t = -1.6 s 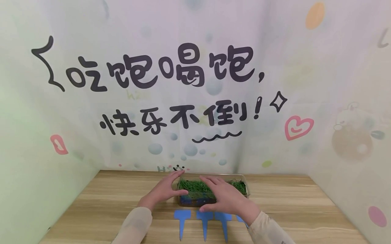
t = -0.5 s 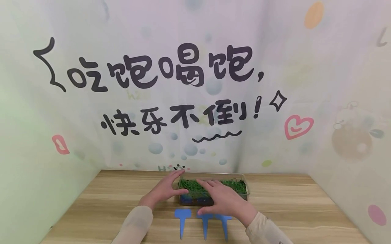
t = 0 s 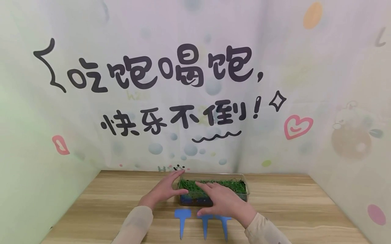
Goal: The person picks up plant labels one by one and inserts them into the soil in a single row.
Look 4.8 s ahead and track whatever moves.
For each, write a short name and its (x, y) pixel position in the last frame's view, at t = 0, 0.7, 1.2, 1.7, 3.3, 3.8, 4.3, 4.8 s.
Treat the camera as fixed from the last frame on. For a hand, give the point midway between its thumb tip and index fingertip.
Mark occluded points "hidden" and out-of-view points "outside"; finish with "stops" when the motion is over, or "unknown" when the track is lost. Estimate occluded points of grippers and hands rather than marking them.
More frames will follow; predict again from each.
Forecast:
right hand: (195, 197) (194, 202) (193, 203) (192, 205) (186, 215) (184, 218) (183, 220) (182, 222)

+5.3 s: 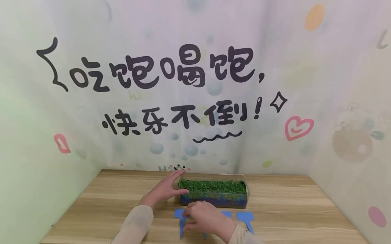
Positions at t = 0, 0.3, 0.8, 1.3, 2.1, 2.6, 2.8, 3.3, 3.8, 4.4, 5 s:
blue T-shaped plant label: (182, 218) (182, 218) (182, 218) (180, 217) (173, 222) (176, 217) (179, 213) (183, 207) (184, 205) (184, 203) (185, 200)
right hand: (182, 225) (181, 225) (181, 226) (179, 227) (185, 225) (182, 222) (184, 218) (188, 214) (188, 212) (189, 211) (189, 208)

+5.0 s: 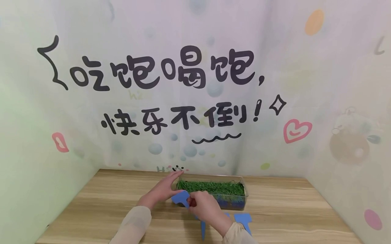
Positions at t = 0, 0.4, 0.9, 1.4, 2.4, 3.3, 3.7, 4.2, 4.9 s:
blue T-shaped plant label: (183, 201) (184, 199) (184, 197) (186, 195) (185, 186) (187, 180) (187, 177) stops
right hand: (187, 209) (187, 207) (188, 205) (189, 203) (189, 193) (189, 186) (188, 184) stops

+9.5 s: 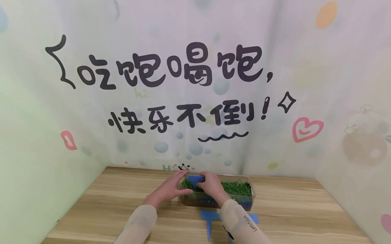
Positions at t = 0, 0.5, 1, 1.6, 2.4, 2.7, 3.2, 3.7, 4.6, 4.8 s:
right hand: (196, 182) (199, 182) (201, 182) (203, 183) (206, 183) (207, 184) (209, 184) (210, 185) (213, 187) (213, 187)

